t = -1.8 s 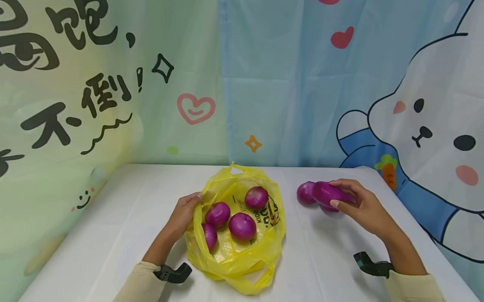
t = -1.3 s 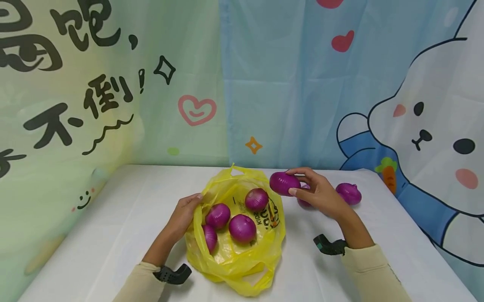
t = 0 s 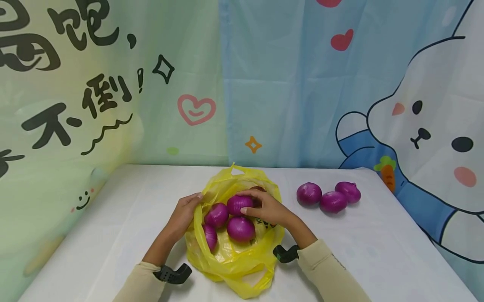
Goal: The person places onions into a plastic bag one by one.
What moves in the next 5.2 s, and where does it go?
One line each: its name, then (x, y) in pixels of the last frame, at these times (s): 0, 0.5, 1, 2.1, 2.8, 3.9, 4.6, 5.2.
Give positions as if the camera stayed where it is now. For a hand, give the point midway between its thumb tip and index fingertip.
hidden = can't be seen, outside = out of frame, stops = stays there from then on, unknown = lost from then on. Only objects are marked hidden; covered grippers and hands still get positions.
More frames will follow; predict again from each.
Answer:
purple onion: (309, 194) (309, 194) (309, 194) (309, 194) (308, 195) (296, 199) (284, 180) (251, 194)
right hand: (245, 200) (248, 202) (261, 196) (316, 182) (309, 187) (299, 193) (291, 178) (260, 189)

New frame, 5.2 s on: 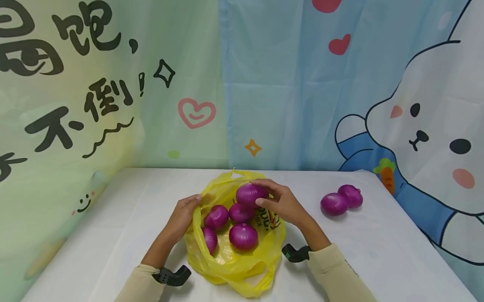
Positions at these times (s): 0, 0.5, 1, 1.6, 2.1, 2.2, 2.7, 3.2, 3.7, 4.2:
purple onion: (251, 195) (232, 202) (227, 200) stops
right hand: (260, 191) (239, 197) (238, 196) (261, 193) (294, 185) (302, 183) (345, 180) (339, 188) (331, 200) (330, 191)

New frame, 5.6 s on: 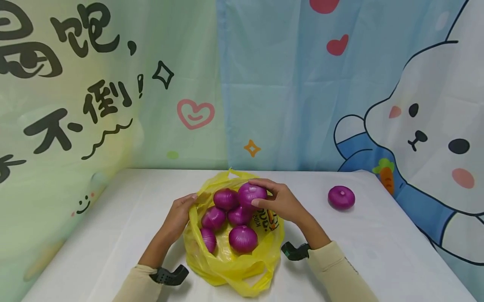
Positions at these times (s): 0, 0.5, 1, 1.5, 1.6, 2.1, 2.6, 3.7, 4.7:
purple onion: (252, 196) (233, 206) (228, 212) (223, 224) stops
purple onion: (341, 197) (341, 197) (341, 197) (341, 197) (341, 197) (341, 197) (341, 197) (335, 195) (329, 191)
right hand: (256, 191) (237, 199) (234, 203) (251, 201) (259, 197) (303, 181) (349, 179) (344, 191) (337, 188)

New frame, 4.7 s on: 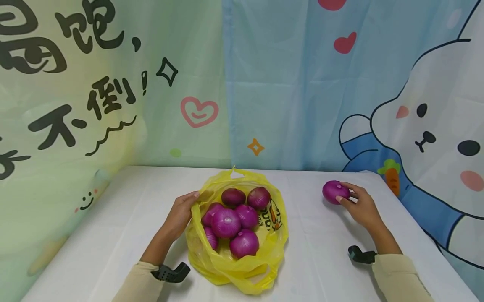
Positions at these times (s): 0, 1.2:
purple onion: (336, 192) (252, 198)
right hand: (342, 188) (261, 192)

